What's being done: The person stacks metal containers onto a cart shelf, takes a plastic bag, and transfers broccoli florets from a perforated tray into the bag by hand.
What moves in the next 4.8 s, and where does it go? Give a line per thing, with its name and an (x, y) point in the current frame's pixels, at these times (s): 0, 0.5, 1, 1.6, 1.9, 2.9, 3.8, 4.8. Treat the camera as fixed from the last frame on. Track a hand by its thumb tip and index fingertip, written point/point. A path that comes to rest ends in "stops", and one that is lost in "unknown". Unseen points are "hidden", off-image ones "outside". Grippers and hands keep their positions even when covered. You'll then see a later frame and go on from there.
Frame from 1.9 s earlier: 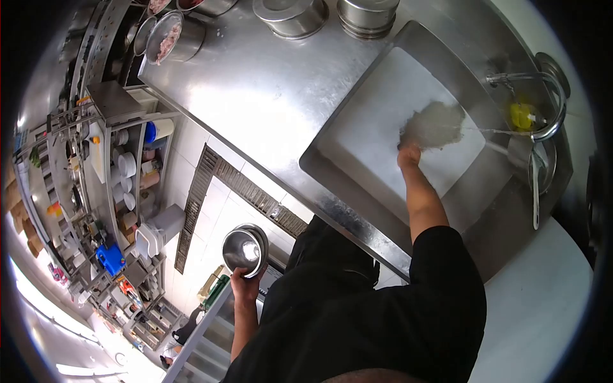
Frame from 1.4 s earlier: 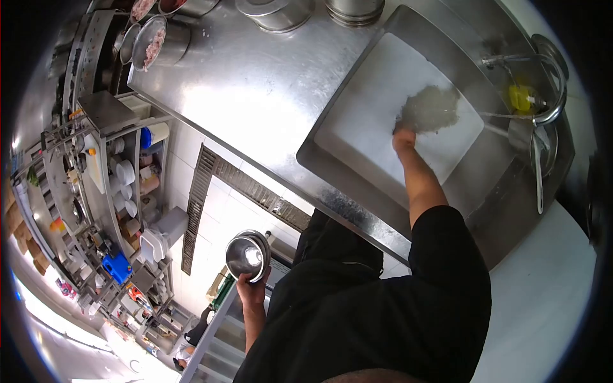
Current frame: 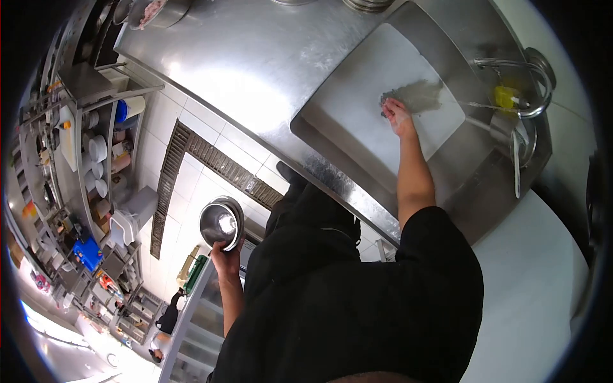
stack of steel mixing bowls: (221, 223) (206, 229) (202, 254) (209, 261) (204, 261) (188, 254) (205, 231) (227, 209)
food scraps: (388, 108) hidden hidden hidden (106, 245) hidden hidden hidden
left hand: (224, 242)/(223, 228) (211, 242)/(212, 235) (206, 261)/(205, 257) (210, 264)/(214, 259) (202, 265)/(209, 260) (192, 262)/(193, 258) (203, 241)/(205, 233) (222, 223)/(225, 216)
right hand: (387, 101)/(388, 99) (397, 120)/(393, 116) (155, 149)/(156, 141) (108, 234)/(109, 232) (105, 246)/(106, 244) (147, 144)/(149, 143) (399, 123)/(407, 122) (384, 120)/(387, 119)

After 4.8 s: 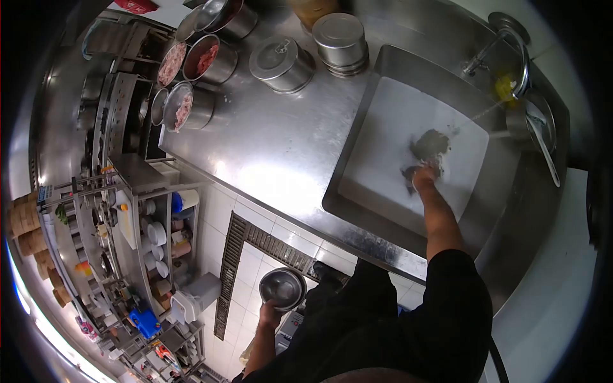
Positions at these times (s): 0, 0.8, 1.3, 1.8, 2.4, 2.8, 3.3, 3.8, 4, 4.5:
stack of steel mixing bowls: (283, 289) (290, 293) (295, 289) (294, 291) (292, 292) (287, 291) (280, 328) (288, 332) (291, 334) (282, 328)
food scraps: hidden hidden hidden hidden (427, 170) (339, 199) (293, 229) hidden hidden hidden
left hand: (278, 302)/(281, 296) (285, 306)/(290, 301) (289, 303)/(294, 300) (290, 306)/(291, 300) (288, 304)/(292, 296) (283, 303)/(282, 295) (282, 336)/(279, 330) (290, 340)/(289, 336) (292, 341)/(291, 337) (283, 336)/(282, 331)
right hand: (416, 173)/(419, 171) (415, 158)/(417, 156) (416, 165)/(419, 161) (414, 159)/(419, 152) (434, 167)/(427, 161) (339, 182)/(333, 186) (286, 226)/(285, 226) (191, 297)/(193, 296) (201, 298)/(202, 298) (273, 240)/(274, 240)

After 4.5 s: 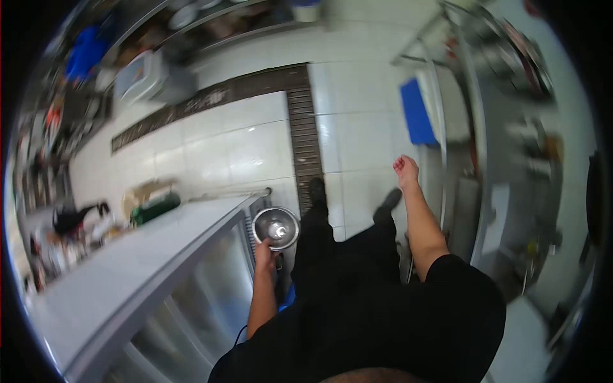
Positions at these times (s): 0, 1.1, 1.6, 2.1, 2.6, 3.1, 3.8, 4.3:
stack of steel mixing bowls: (276, 229) (403, 237) (414, 237) (409, 237) (407, 242) (409, 243) (407, 244) (466, 199)
left hand: (271, 241)/(268, 231) (389, 245)/(387, 242) (400, 246)/(397, 241) (396, 246)/(392, 239) (394, 250)/(392, 244) (396, 252)/(393, 245) (393, 255)/(392, 248) (449, 200)/(446, 194)
right hand: (401, 155)/(400, 156) (477, 229)/(477, 229) (481, 231)/(478, 231) (544, 254)/(546, 257) (539, 245)/(539, 245) (537, 252)/(536, 250) (523, 229)/(523, 228) (550, 150)/(562, 145)

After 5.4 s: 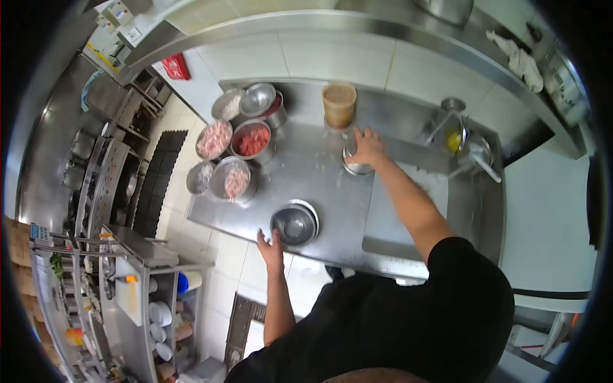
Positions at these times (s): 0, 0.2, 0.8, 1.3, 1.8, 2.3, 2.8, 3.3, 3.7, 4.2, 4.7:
stack of steel mixing bowls: (295, 223) (295, 223) (295, 223) (295, 223) (295, 223) (287, 217) (251, 245) (200, 337) outside outside outside
steel container with label: (359, 153) (357, 181) (369, 191) (393, 202) (312, 287) (334, 368) (330, 370) outside outside outside outside
stack of steel containers: (356, 165) (352, 189) (362, 204) (373, 213) (297, 308) (329, 382) outside outside outside outside outside
left hand: (276, 231)/(261, 229) (300, 223)/(288, 214) (348, 199)/(360, 202) (392, 209)/(384, 204) (319, 306)/(311, 300) (328, 374)/(326, 377) (323, 382)/outside outside outside outside outside
right hand: (350, 163)/(357, 129) (352, 191)/(356, 153) (366, 200)/(377, 165) (397, 191)/(386, 195) (328, 219)/(326, 216) (296, 221)/(298, 218) (263, 246)/(265, 248) (202, 336)/(204, 338) outside outside outside

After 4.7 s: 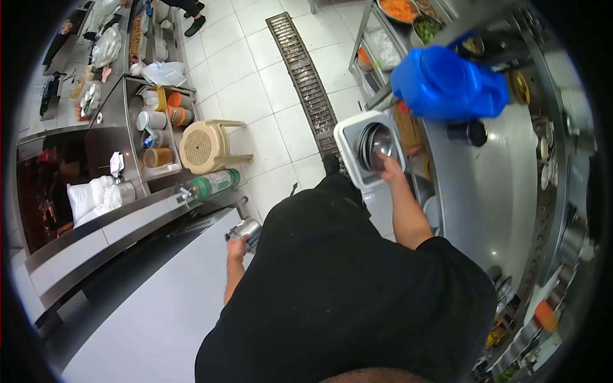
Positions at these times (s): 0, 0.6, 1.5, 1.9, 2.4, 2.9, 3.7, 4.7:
stack of steel mixing bowls: (376, 147) (349, 75) outside outside outside hidden hidden hidden
steel container with label: (249, 231) (235, 166) (228, 27) outside outside outside outside outside
stack of steel containers: (238, 236) (226, 172) (218, 29) outside outside outside outside outside
gray trash bin swing lid: (369, 153) (369, 138) stops
left hand: (249, 237)/(243, 230) (239, 168)/(234, 167) (227, 31)/(226, 32) outside outside outside outside outside
right hand: (378, 149)/(374, 150) (351, 79)/(352, 80) outside outside outside (498, 24)/(502, 36) (489, 28)/(500, 41) (487, 22)/(496, 30)

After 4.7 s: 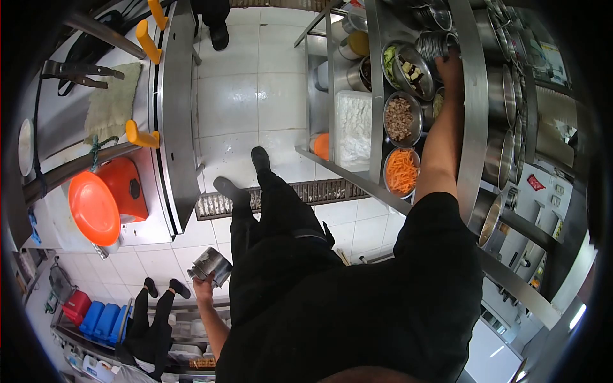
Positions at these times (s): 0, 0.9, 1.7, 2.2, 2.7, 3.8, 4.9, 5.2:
steel container with label: (216, 265) (215, 261) (221, 254) (328, 335) (383, 342) (542, 336) hidden hidden
stack of steel containers: (202, 270) (201, 269) (205, 269) (303, 336) (389, 341) (493, 371) (504, 367) (509, 365)
stack of small steel dishes: (436, 46) outside (428, 9) (446, 28) (446, 28) hidden hidden hidden
left hand: (213, 273)/(208, 267) (215, 270)/(208, 262) (227, 276)/(221, 272) (303, 348)/(304, 336) (377, 354)/(382, 339) outside unknown
right hand: (439, 54)/(447, 51) outside (243, 224)/(231, 207) (330, 343)/(341, 313) (387, 350)/(413, 319) (521, 357)/(532, 347) unknown

